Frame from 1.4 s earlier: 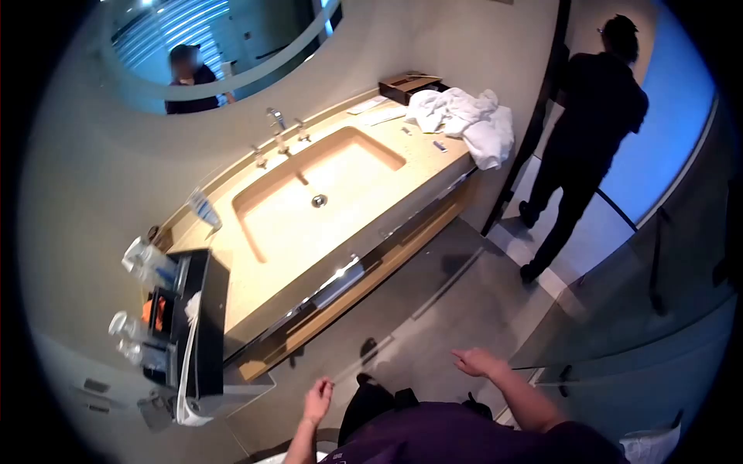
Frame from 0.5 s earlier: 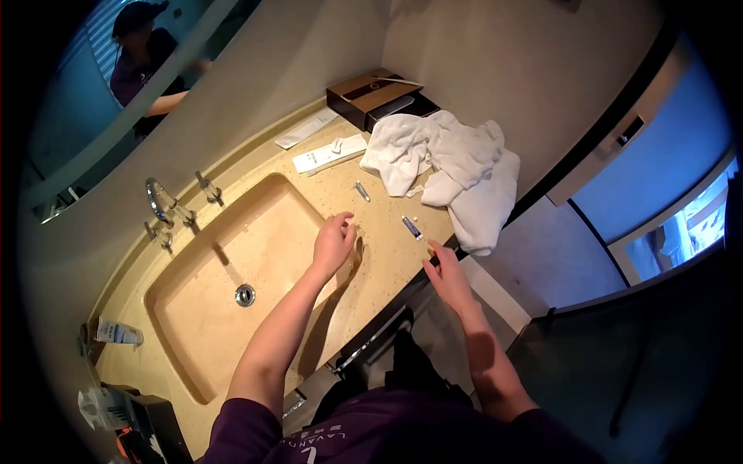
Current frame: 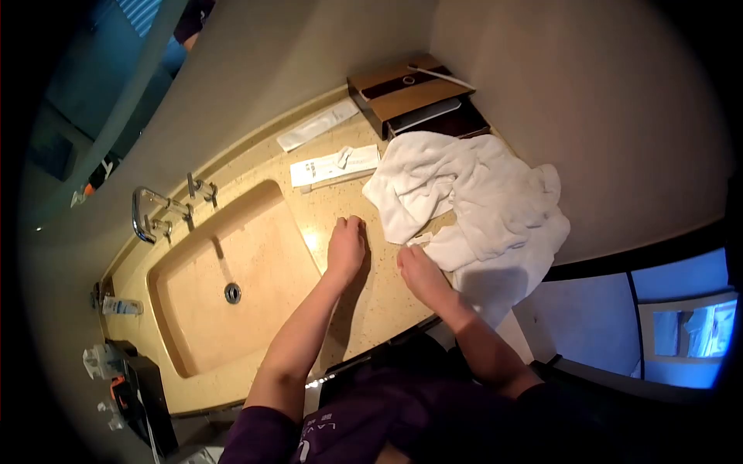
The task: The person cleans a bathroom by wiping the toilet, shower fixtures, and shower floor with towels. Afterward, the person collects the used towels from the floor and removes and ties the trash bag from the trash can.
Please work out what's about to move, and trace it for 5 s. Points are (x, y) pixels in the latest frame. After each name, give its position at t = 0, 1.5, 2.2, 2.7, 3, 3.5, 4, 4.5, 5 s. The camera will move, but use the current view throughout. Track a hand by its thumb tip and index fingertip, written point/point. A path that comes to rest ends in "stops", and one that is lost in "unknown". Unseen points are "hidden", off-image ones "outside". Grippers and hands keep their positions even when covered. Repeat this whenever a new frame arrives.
white printed toiletry wrapper: (333, 167) hidden (303, 238) (246, 253) (240, 280) (182, 309) (216, 245) (198, 264) (199, 309)
long white toiletry packet: (317, 124) (317, 124) (297, 203) (292, 275) (288, 291) (212, 329) (222, 290) (216, 304) (248, 353)
small blue toothpaste tube: (395, 279) (395, 279) (395, 279) (381, 273) (282, 274) hidden hidden hidden hidden
white toothbrush: (337, 180) (299, 190) (269, 209) (299, 298) hidden hidden hidden hidden hidden
small white wrapper scrap: (344, 157) hidden hidden (260, 237) (248, 262) (217, 284) (214, 277) (338, 119) (441, 79)
left hand: (358, 234)/(359, 224) (291, 200)/(301, 198) (277, 202)/(282, 205) (258, 252)/(269, 247) (251, 284)/(265, 271) (190, 309)/(200, 306) (209, 260)/(202, 252) (208, 271)/(206, 270) (219, 313)/(226, 324)
right hand: (407, 266)/(405, 262) (302, 203)/(302, 198) (296, 204)/(288, 187) (370, 273)/(366, 261) (271, 286)/(264, 273) (295, 306)/(295, 297) (222, 278)/(222, 270) (352, 119)/(360, 113) (441, 84)/(448, 83)

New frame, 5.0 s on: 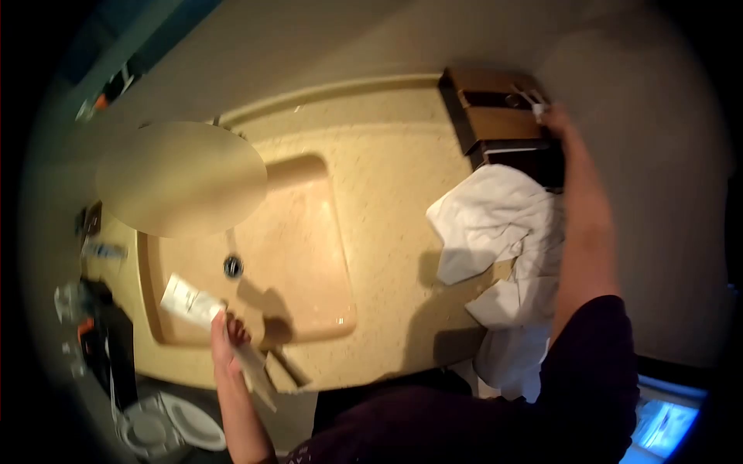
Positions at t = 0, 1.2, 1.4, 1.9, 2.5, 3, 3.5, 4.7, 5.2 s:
white printed toiletry wrapper: (195, 304) (232, 414) (238, 425) (221, 415) (245, 446) outside (302, 438) (325, 420) (329, 406)
long white toiletry packet: (250, 369) (298, 443) (292, 451) (277, 446) (291, 460) outside (321, 442) (334, 413) (343, 408)
white toothbrush: hidden (291, 418) (281, 428) (275, 429) (287, 447) (297, 462) hidden (341, 412) (346, 404)
left hand: (218, 308)/(224, 323) (249, 410)/(259, 412) (246, 420)/(257, 424) (235, 412)/(242, 420) (255, 440)/(262, 445) (275, 459)/(279, 461) (307, 433)/(312, 436) (333, 416)/(335, 416) (339, 402)/(342, 403)
right hand: (536, 116)/(541, 117) (341, 414)/(333, 400) (447, 335)/(448, 317) (403, 316)/(402, 314) (295, 325)/(292, 321) (281, 288)/(288, 292) (266, 394)/(269, 392) (387, 288)/(390, 291) (336, 352)/(336, 351)

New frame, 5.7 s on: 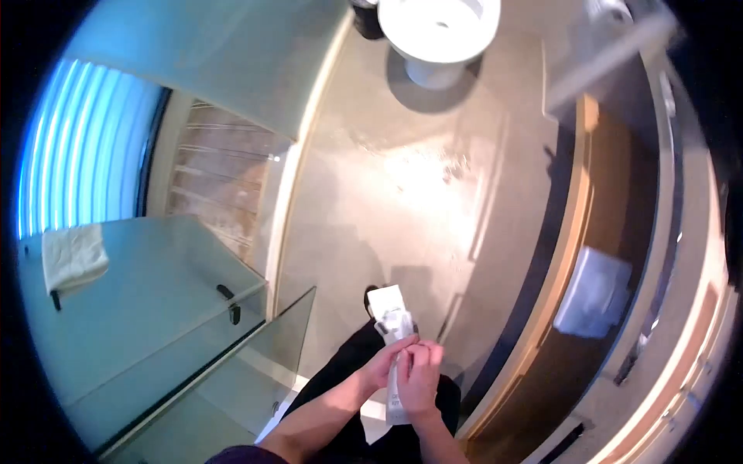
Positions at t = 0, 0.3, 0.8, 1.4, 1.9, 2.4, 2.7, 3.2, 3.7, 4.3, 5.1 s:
white printed toiletry wrapper: (388, 307) (360, 146) outside hidden hidden hidden hidden hidden hidden hidden hidden
long white toiletry packet: (397, 377) (379, 256) (347, 10) outside outside outside outside hidden hidden hidden hidden
white toothbrush: (421, 268) (406, 167) outside hidden hidden hidden hidden hidden hidden hidden hidden
left hand: (409, 338)/(422, 345) (391, 188)/(414, 190) outside outside (340, 70)/(340, 68) (335, 86)/(333, 84) (331, 75)/(328, 75) (324, 48)/(330, 53) (456, 119)/(453, 121) outside unknown
right hand: (405, 352)/(412, 350) (365, 228)/(373, 191) outside (396, 30)/(395, 37) (397, 130)/(397, 137) (363, 81)/(364, 85) outside (528, 220)/(515, 227) (450, 390)/(445, 379) outside unknown

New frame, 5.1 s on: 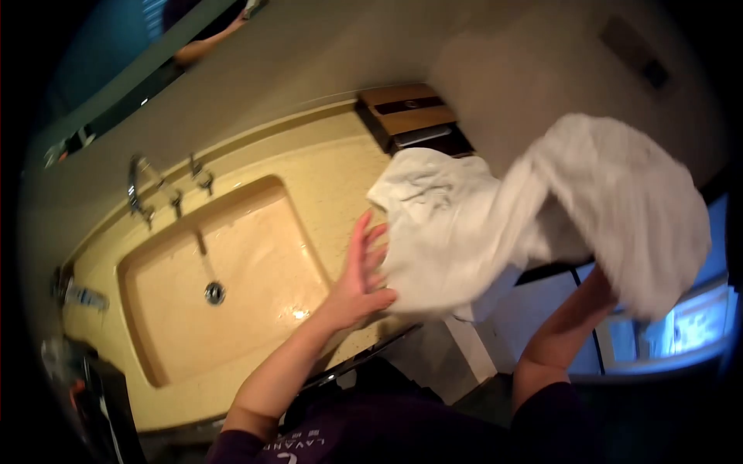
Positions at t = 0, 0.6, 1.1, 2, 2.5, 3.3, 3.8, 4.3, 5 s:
white hand towel: (546, 209) (349, 227) (328, 222) (369, 216) (394, 260) (142, 325) (165, 419) (175, 398) outside
left hand: (399, 285)/(373, 223) (358, 298)/(358, 285) (136, 209)/(135, 203) (382, 280)/(366, 254) (333, 328)/(322, 321) (111, 337)/(119, 302) (155, 421)/(152, 414) (172, 393)/(162, 390) outside
right hand: (624, 236)/(622, 208) (337, 215)/(321, 188) (327, 223)/(326, 206) (384, 233)/(381, 200) (438, 202)/(439, 186) (193, 299)/(180, 270) (272, 317)/(266, 314) (273, 311)/(271, 310) (183, 408)/(183, 402)

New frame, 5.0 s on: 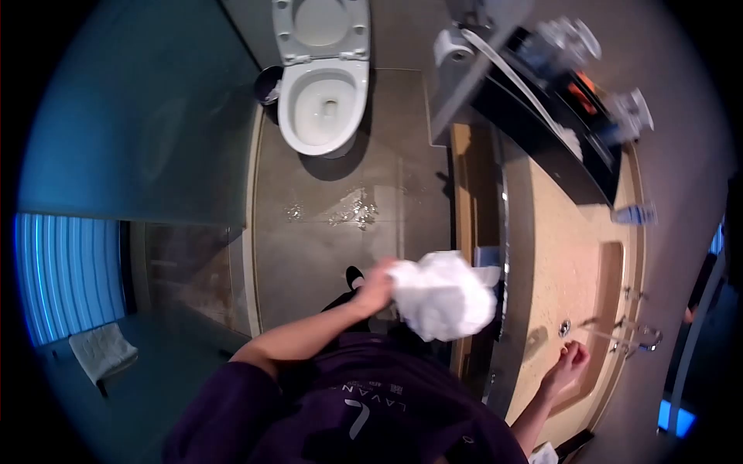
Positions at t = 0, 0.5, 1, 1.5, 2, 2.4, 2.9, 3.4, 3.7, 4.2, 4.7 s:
white hand towel: (443, 295) (195, 172) (189, 115) (227, 72) (236, 25) (295, 86) (284, 143) (359, 82) (339, 121) (293, 83) (273, 21)
left hand: (403, 279)/(407, 268) (211, 208)/(201, 189) (174, 119)/(172, 135) (198, 99)/(210, 99) (196, 42)/(204, 45) (272, 191)/(266, 191) (274, 189)/(271, 189) (283, 181)/(281, 181) (277, 180)/(276, 180) (271, 187)/(269, 188) (279, 182)/(277, 182)
right hand: (576, 345)/(576, 344) (312, 119)/(316, 128) (244, 72)/(249, 74) (245, 42)/(265, 37) (267, 14)/(267, 17) (286, 61)/(309, 59) (295, 145)/(287, 136) (360, 95)/(353, 92) (350, 108)/(353, 107) (288, 90)/(297, 89) (283, 24)/(273, 20)

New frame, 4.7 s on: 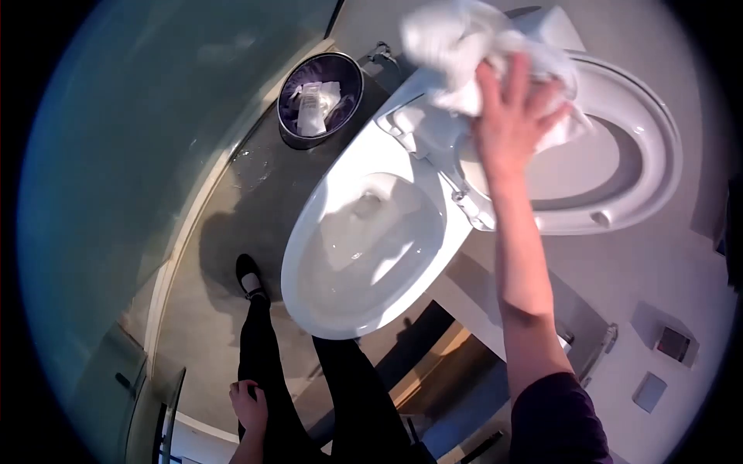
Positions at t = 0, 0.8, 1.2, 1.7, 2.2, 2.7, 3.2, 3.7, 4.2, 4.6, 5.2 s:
white hand towel: (488, 64) (637, 107) (583, 213) (533, 300) (314, 230) (406, 282) (632, 178) (558, 195) (469, 186) (364, 143) (386, 146)
white toilet seat: (557, 157) (557, 157) (571, 152) (434, 295) (373, 247) stops
left hand: (256, 391)/(253, 387) (297, 328)/(294, 322) (631, 106)/(616, 133) (373, 324)/(440, 324) (263, 300)/(285, 294) (262, 329)/(253, 315) (256, 360)/(255, 353) (256, 364)/(258, 359) (250, 363)/(255, 359) (252, 363)/(257, 360) (266, 320)/(270, 320)
right hand: (491, 101)/(493, 69) (634, 150)/(620, 114) (567, 216)/(593, 210) (550, 311)/(542, 292) (298, 287)/(298, 260) (401, 302)/(410, 278) (605, 178)/(637, 182) (580, 215)/(582, 191) (479, 219)/(484, 199) (368, 152)/(375, 128) (371, 139)/(393, 132)

